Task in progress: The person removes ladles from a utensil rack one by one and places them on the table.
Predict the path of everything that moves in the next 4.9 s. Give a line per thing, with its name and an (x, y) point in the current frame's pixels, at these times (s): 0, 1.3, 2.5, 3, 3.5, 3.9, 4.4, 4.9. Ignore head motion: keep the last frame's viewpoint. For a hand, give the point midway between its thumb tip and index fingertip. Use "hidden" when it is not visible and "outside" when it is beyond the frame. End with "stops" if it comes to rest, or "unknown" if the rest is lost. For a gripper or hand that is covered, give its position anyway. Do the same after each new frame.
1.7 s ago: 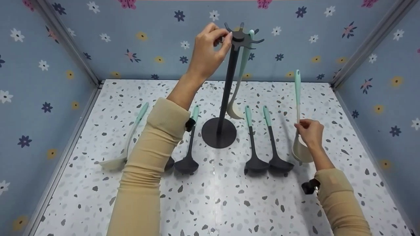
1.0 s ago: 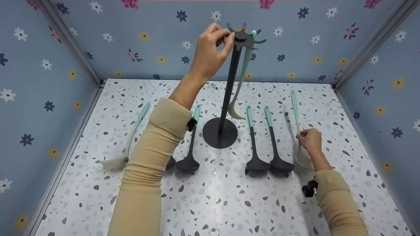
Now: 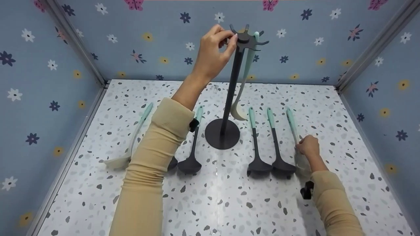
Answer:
cream ladle with mint handle: (243, 84) (243, 84) (243, 84) (243, 84) (243, 85) (244, 85) (245, 85) (253, 82)
right hand: (294, 143) (287, 127) (250, 93) (238, 89) (233, 89) (234, 89) (236, 89) (243, 86)

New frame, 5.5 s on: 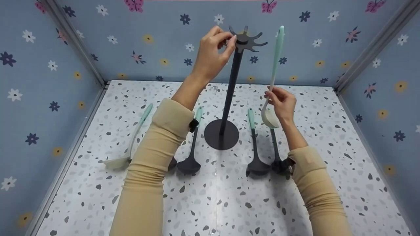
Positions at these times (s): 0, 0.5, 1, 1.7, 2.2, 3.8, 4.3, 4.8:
cream ladle with mint handle: (272, 85) (287, 90) (301, 99) (312, 116) (317, 127) hidden hidden (312, 141)
right hand: (263, 87) (279, 93) (294, 102) (307, 118) (312, 128) unknown

